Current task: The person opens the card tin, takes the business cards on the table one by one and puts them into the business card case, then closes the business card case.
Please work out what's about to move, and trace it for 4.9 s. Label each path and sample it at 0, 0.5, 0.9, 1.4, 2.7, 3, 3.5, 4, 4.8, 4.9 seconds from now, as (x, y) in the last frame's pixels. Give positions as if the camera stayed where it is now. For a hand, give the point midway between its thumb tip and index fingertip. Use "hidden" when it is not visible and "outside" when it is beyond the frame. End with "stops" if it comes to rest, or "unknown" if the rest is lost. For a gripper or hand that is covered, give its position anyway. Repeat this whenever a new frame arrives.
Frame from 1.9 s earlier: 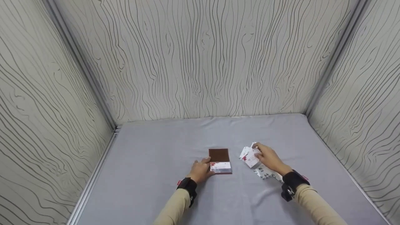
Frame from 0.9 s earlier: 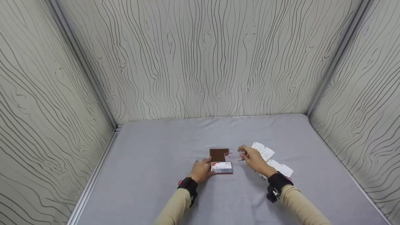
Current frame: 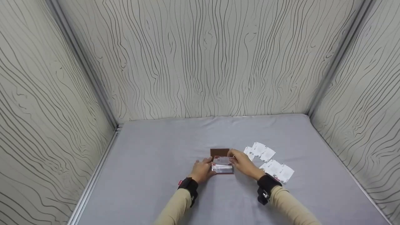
white business card with green pattern: (286, 174) (286, 174) (286, 174) (286, 174) (286, 174) (286, 174) (286, 174) (283, 171) (280, 168) (280, 168)
right hand: (234, 163) (232, 165) (230, 165) (227, 171) (228, 175) (231, 174) (248, 171) (263, 171) (280, 175) (281, 175)

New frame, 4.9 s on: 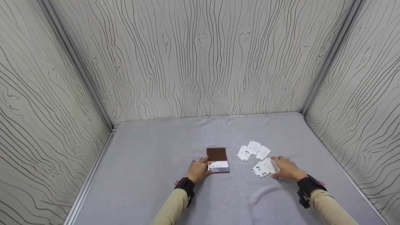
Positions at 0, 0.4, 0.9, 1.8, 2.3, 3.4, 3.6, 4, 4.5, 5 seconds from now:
white business card with green pattern: (275, 166) (274, 166) (277, 169) (271, 166) (257, 164) (223, 159) (220, 160) (218, 162) stops
right hand: (276, 173) (275, 173) (277, 170) (276, 162) (263, 160) (234, 160) (231, 160) (228, 162) (227, 164) (225, 169)

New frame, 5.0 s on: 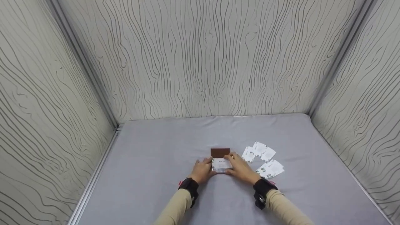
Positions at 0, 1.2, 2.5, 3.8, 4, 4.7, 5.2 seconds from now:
right hand: (229, 170) (229, 172) (237, 172) (272, 172) (273, 172) (279, 168) (282, 167)

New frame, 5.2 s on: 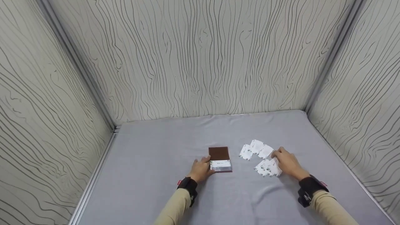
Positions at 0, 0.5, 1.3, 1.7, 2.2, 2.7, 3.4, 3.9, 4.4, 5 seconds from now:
white business card with green pattern: (273, 166) (265, 163) (244, 159) (236, 157) (224, 157) (222, 160) (220, 163) stops
right hand: (280, 164) (271, 160) (252, 158) (246, 157) (235, 160) (231, 162) (230, 164) (227, 167) (226, 170) (226, 171)

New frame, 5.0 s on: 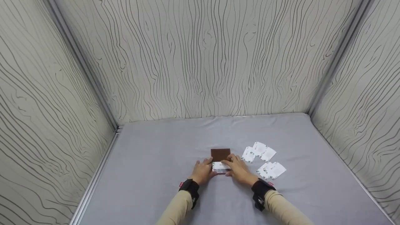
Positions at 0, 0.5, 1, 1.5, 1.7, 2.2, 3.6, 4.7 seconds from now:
right hand: (228, 173) (228, 174) (238, 174) (257, 174) (265, 176) (273, 172) (275, 169) (281, 165)

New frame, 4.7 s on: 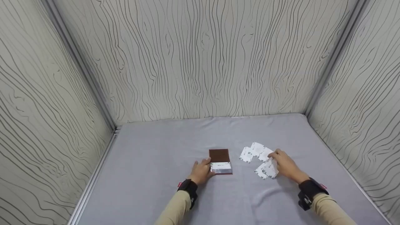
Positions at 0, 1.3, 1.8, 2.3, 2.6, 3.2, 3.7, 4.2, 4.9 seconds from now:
white business card with green pattern: (271, 169) (238, 160) (225, 160) (222, 162) (220, 162) (219, 164) stops
right hand: (278, 165) (248, 159) (237, 162) (234, 163) (232, 164) (230, 167) (229, 171) stops

